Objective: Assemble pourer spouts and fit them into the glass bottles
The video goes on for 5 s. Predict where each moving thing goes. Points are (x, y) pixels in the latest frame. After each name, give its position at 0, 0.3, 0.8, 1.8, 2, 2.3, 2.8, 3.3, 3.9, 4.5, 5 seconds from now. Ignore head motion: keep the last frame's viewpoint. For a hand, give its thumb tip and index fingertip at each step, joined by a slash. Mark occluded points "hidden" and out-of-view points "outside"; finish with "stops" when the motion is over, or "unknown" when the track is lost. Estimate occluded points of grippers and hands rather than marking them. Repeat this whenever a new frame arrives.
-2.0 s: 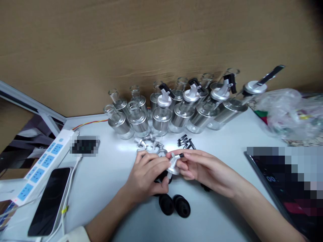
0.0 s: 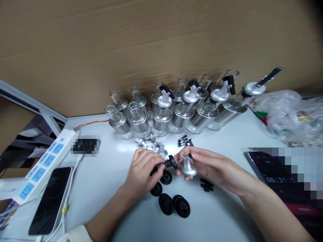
silver pourer spout: (188, 167) (188, 163) (185, 147) (175, 157) (175, 159) (174, 161) (176, 166) (176, 168) (175, 167) (174, 166) (170, 160)
black ribbed rubber stopper: (171, 163) (170, 162) (169, 164) (167, 163) (168, 163) (169, 167) (171, 174) (172, 175) (171, 174) (169, 173) (168, 165)
left hand: (161, 163)/(164, 164) (161, 164)/(163, 165) (159, 165)/(161, 167) (158, 165)/(160, 167) (159, 166)/(160, 168) (161, 170)/(162, 169) (167, 179)/(178, 163) (166, 178)/(175, 167) (163, 175)/(173, 166) (163, 173)/(174, 165) (163, 170)/(172, 156)
right hand: (188, 152)/(181, 160) (189, 150)/(182, 159) (194, 140)/(185, 143) (181, 150)/(177, 153) (180, 151)/(177, 155) (180, 153)/(177, 156) (176, 156)/(174, 158) (176, 159)/(176, 161) (176, 161)/(175, 161) (175, 159)/(173, 160) (172, 164)/(169, 159)

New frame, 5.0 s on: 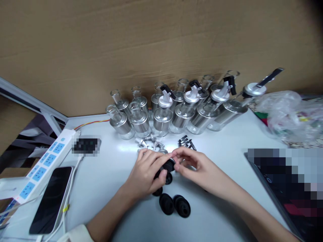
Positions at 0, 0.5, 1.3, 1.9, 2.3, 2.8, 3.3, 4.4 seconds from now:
silver pourer spout: (171, 160) (169, 158) (167, 162) (167, 170) (168, 173) (166, 165) (163, 160) (158, 169)
black ribbed rubber stopper: (169, 165) (169, 164) (167, 168) (167, 178) (169, 180) (166, 173) (163, 172) (155, 177)
left hand: (163, 170)/(173, 156) (168, 169)/(165, 159) (165, 172)/(162, 168) (165, 182)/(157, 180) (165, 183)/(159, 183) (169, 179)/(166, 164) (163, 171)/(169, 163) (155, 173)/(164, 166)
right hand: (173, 164)/(170, 159) (173, 169)/(168, 160) (174, 173)/(168, 163) (175, 183)/(173, 174) (178, 185)/(176, 179) (176, 174)/(171, 163) (176, 165)/(169, 163) (200, 148)/(201, 151)

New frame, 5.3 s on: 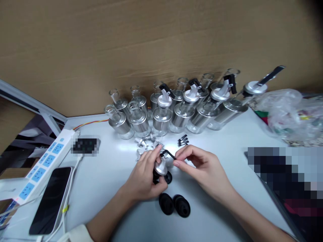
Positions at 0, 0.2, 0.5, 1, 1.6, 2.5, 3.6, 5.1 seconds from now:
silver pourer spout: (161, 167) (162, 167) (163, 167) (164, 166) (164, 171) (166, 177) (205, 153) (128, 103)
black ribbed rubber stopper: (157, 175) (158, 176) (159, 176) (159, 174) (159, 179) (161, 183) hidden hidden
black plastic spout lever: (168, 153) (168, 157) (168, 155) (168, 156) (170, 162) (173, 168) (207, 143) hidden
left hand: (158, 174)/(163, 146) (159, 173)/(164, 145) (159, 174)/(165, 146) (161, 172)/(169, 148) (161, 177)/(172, 155) (163, 181)/(174, 159) (163, 171)/(173, 162) (143, 147)/(143, 128)
right hand: (173, 160)/(181, 163) (171, 162)/(178, 166) (171, 162)/(178, 166) (171, 164)/(178, 168) (171, 168)/(163, 171) (171, 179)/(169, 175) (206, 137)/(213, 159) (114, 84)/(111, 94)

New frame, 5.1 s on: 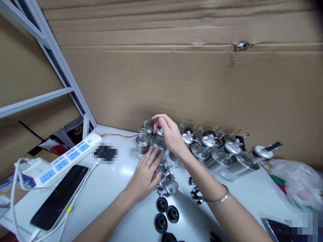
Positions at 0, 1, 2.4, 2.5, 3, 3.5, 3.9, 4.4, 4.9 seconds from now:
silver pourer spout: (172, 188) (172, 188) (173, 187) (174, 187) (180, 191) (181, 193) stops
left hand: (158, 170)/(164, 153) (160, 170)/(164, 155) (171, 191)/(174, 183) (171, 191)/(175, 185) (176, 196)/(180, 189) (182, 205)/(179, 194) (183, 207)/(180, 197) (182, 206)/(180, 196) (182, 207)/(182, 196)
right hand: (159, 118)/(153, 122) (159, 120)/(157, 133) (176, 192)/(175, 183) (177, 192)/(176, 185) (181, 198)/(183, 194) (189, 197)/(186, 197) (209, 223)/(215, 232) (199, 218)/(209, 226) (201, 197)/(198, 198)

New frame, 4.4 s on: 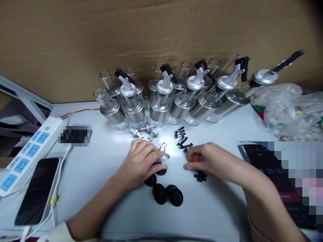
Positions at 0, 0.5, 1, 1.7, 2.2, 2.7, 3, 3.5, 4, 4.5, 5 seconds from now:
silver pourer spout: (164, 153) (165, 153) (167, 154) (168, 153) (169, 156) (170, 156) (167, 154) (180, 145) (178, 152) (182, 151) (183, 152)
small black spout tip cap: hidden (184, 149) (178, 142) (175, 144) (177, 146) (177, 148) (176, 146) (188, 135) (185, 141) (190, 140) (191, 141)
black ribbed rubber stopper: (161, 170) (161, 170) (161, 170) (161, 170) (161, 170) (161, 170) (161, 170) (162, 167) (166, 160) (168, 160) (171, 164)
left hand: (167, 165)/(164, 156) (166, 165)/(166, 155) (167, 165)/(168, 154) (166, 165)/(168, 155) (167, 167)/(168, 156) (168, 169)/(170, 157) (167, 169)/(168, 147) (161, 168)/(164, 167) (164, 164)/(165, 163) (161, 162)/(167, 160) (165, 166)/(168, 162)
right hand: (184, 164)/(193, 168) (185, 150)/(183, 150) (180, 143)/(176, 142) (179, 139)/(170, 136) (176, 145)/(167, 146) (177, 147)/(169, 148) (177, 143)/(168, 146) (187, 131)/(181, 138) (184, 138)/(177, 143) (186, 136)/(180, 142) (189, 138)/(181, 143)

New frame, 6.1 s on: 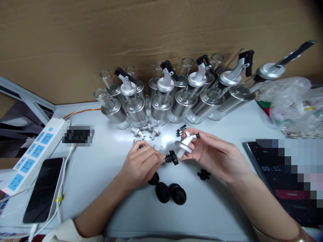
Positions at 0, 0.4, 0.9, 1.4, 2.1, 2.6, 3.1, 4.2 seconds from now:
silver pourer spout: (184, 145) (184, 144) (175, 150) (174, 152) (171, 161) (169, 162) (169, 156) (164, 151)
small black spout tip cap: (197, 136) (202, 137) (193, 144) (191, 146) (185, 153) (184, 156) (182, 151) hidden
black ribbed rubber stopper: (172, 158) (170, 156) (169, 156) (168, 159) (165, 168) (163, 168) (162, 162) (165, 158)
left hand: (162, 157)/(162, 162) (160, 157)/(159, 161) (160, 158)/(159, 160) (158, 160)/(169, 143) (160, 171)/(170, 157) (159, 170)/(168, 160) (158, 167)/(168, 153) (162, 165)/(158, 160)
right hand: (195, 134)/(184, 137) (202, 132)/(190, 136) (192, 140)/(182, 141) (190, 142)/(179, 144) (185, 150)/(175, 152) (185, 154)/(175, 154) (180, 148)/(172, 149) (173, 162)/(163, 151)

